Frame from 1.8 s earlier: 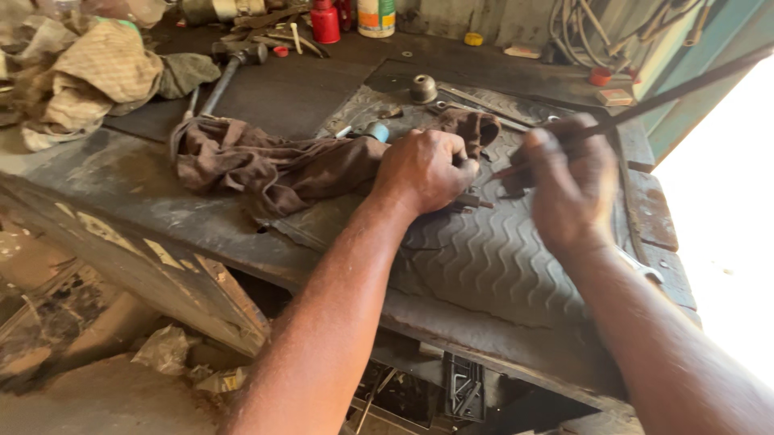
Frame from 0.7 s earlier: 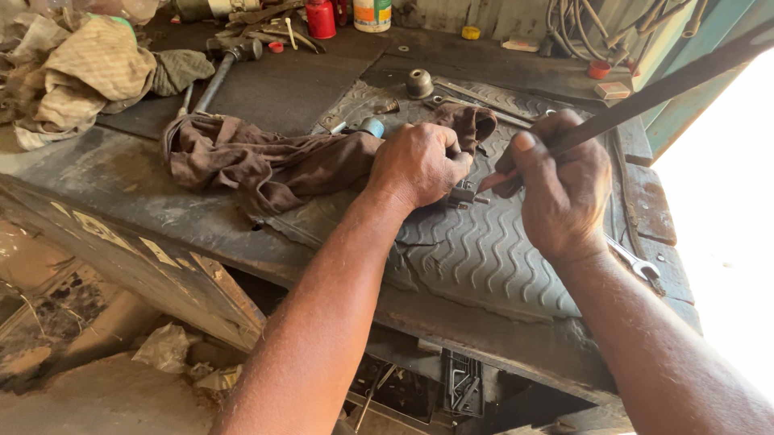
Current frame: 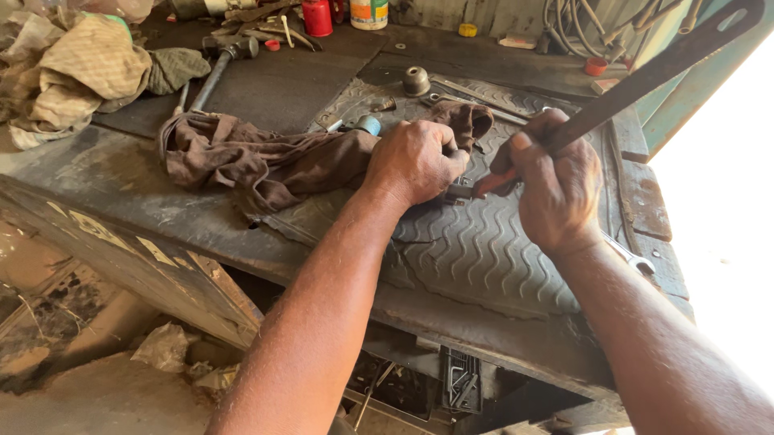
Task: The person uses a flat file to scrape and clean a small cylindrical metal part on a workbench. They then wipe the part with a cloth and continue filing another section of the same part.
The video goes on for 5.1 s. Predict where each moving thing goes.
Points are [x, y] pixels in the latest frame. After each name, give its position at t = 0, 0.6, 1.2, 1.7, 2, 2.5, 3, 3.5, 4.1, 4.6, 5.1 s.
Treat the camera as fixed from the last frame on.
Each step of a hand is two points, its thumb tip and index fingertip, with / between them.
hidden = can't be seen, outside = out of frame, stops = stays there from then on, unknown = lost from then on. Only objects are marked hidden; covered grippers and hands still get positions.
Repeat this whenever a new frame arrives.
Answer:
long flat metal file: [619, 97] [621, 95] [621, 94] [628, 87] [597, 87] [605, 87] [596, 95] [569, 95] [553, 102] [549, 106] [543, 103]
right hand: [523, 137]/[516, 145] [529, 137]/[519, 143] [530, 124]/[523, 138] [529, 123]/[524, 137] [513, 124]/[517, 132] [514, 123]/[512, 135] [514, 122]/[516, 132] [503, 115]/[509, 118] [493, 124]/[497, 128] [488, 131]/[493, 128] [486, 126]/[493, 116]

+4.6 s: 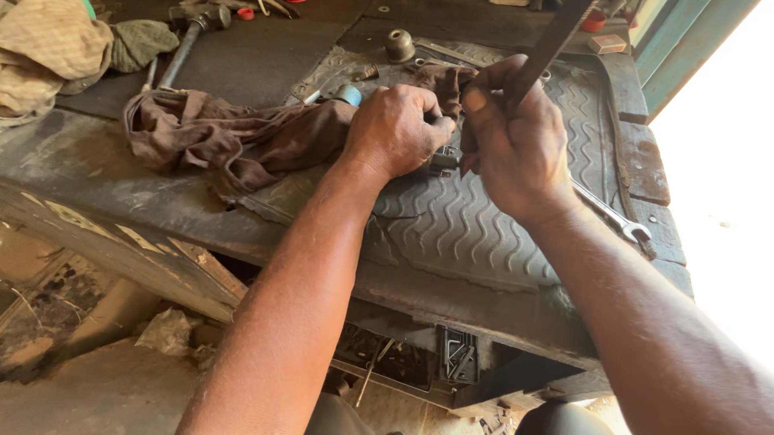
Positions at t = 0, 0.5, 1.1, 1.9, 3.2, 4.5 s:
long flat metal file: [538, 60] [532, 58] [520, 66] [485, 68] [559, 71] [545, 65]
right hand: [473, 92]/[478, 89] [470, 87]/[478, 76] [455, 99]/[459, 101] [426, 127]/[435, 122] [483, 83]/[479, 121] [471, 82]/[465, 119]

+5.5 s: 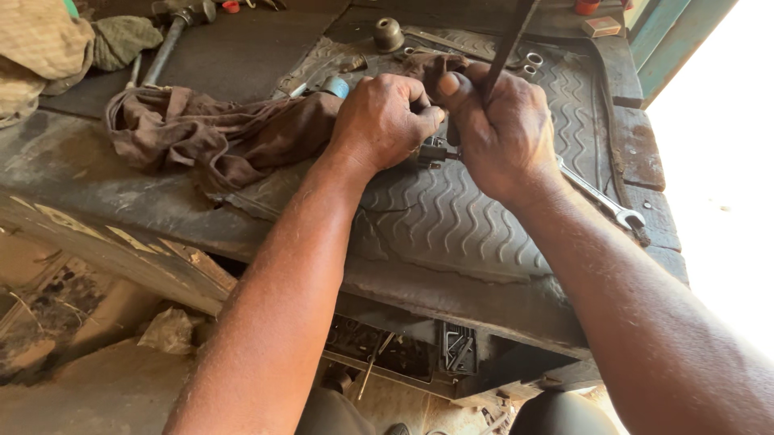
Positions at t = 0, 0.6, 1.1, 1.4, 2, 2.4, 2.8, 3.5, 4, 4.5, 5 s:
right hand: [446, 71]/[446, 100] [448, 73]/[449, 103] [445, 85]/[444, 117] [456, 72]/[465, 100] [454, 72]/[454, 100] [454, 70]/[465, 99] [454, 64]/[469, 101] [461, 61]/[466, 99] [461, 62]/[476, 99] [456, 72]/[461, 106] [454, 69]/[463, 84]

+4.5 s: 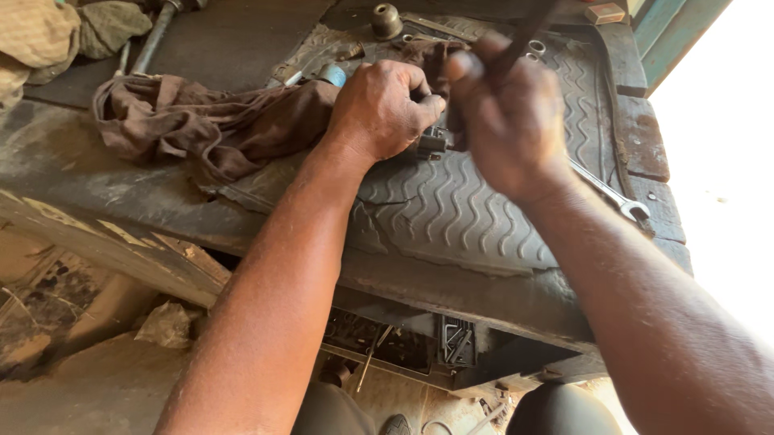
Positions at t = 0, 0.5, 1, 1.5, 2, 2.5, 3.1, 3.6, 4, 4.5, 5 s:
long flat metal file: [519, 42] [502, 40] [516, 43] [544, 31] [517, 42] [568, 6] outside outside [617, 4] [634, 17] [612, 2]
small cylindrical metal part: [427, 144] [426, 144] [426, 143] [428, 144] [426, 144] [428, 141] [432, 151] [439, 152] [442, 151] stops
left hand: [440, 104]/[422, 106] [440, 103]/[421, 108] [441, 105]/[423, 105] [444, 103]/[424, 103] [443, 102]/[421, 106] [446, 98]/[421, 100] [454, 108]/[435, 115] [462, 115]/[433, 119] stops
right hand: [456, 59]/[461, 95] [455, 56]/[463, 72] [458, 68]/[458, 99] [483, 50]/[487, 85] [455, 73]/[459, 104] [494, 47]/[498, 80] [517, 47]/[500, 67] [505, 61]/[493, 87] [487, 76]/[481, 95] [491, 80]/[483, 100] [483, 73]/[480, 101]

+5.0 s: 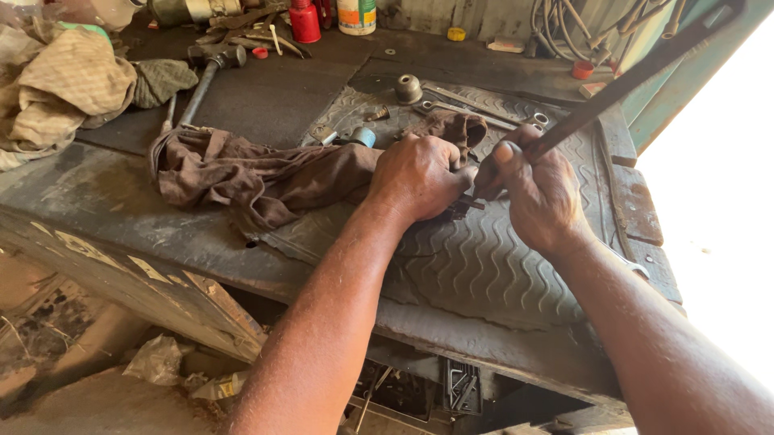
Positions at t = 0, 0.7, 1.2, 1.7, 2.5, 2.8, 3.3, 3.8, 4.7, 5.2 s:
long flat metal file: [608, 98] [623, 111] [626, 111] [612, 106] [616, 104] [621, 118] [629, 109] [626, 103] [597, 101] [572, 107]
small cylindrical metal part: [458, 204] [460, 202] [460, 203] [461, 202] [460, 202] [459, 203] [458, 203] [458, 203] [457, 210] [446, 221]
left hand: [477, 173]/[453, 176] [486, 169]/[450, 182] [487, 165]/[455, 171] [479, 160]/[457, 167] [489, 165]/[458, 171] [492, 161]/[458, 172] [488, 158]/[454, 174] [483, 162]/[460, 166] [451, 180]/[449, 184] [446, 189]/[432, 197]
right hand: [499, 147]/[493, 166] [512, 157]/[501, 161] [501, 163]/[496, 167] [493, 167]/[493, 173] [495, 163]/[507, 154] [517, 155]/[523, 140] [517, 152]/[524, 140] [519, 150]/[523, 140] [499, 155]/[499, 158] [491, 166]/[490, 167]

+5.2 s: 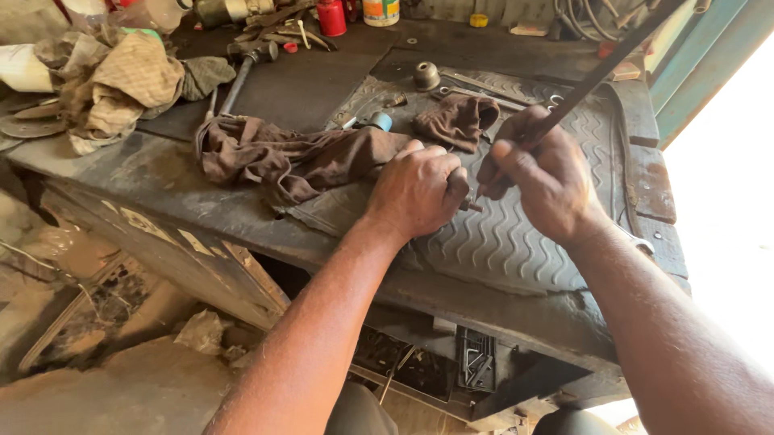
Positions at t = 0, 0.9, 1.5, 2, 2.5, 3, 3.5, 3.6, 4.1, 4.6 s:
long flat metal file: [587, 86] [620, 142] [570, 148] [604, 145] [610, 148] [611, 145] [614, 143] [606, 136] [617, 134] [621, 147]
left hand: [463, 170]/[449, 179] [452, 195]/[453, 176] [451, 195]/[451, 182] [450, 195]/[452, 184] [452, 194]/[453, 184] [451, 196]/[451, 186] [453, 195]/[454, 183] [453, 194]/[448, 180] [464, 185]/[459, 180] [466, 181]/[453, 175]
right hand: [504, 147]/[505, 148] [507, 179]/[508, 176] [493, 187]/[503, 184] [491, 189]/[498, 191] [493, 188]/[499, 189] [493, 189]/[501, 190] [501, 185]/[505, 185] [494, 187]/[501, 187] [494, 183]/[506, 186] [504, 179]/[511, 180]

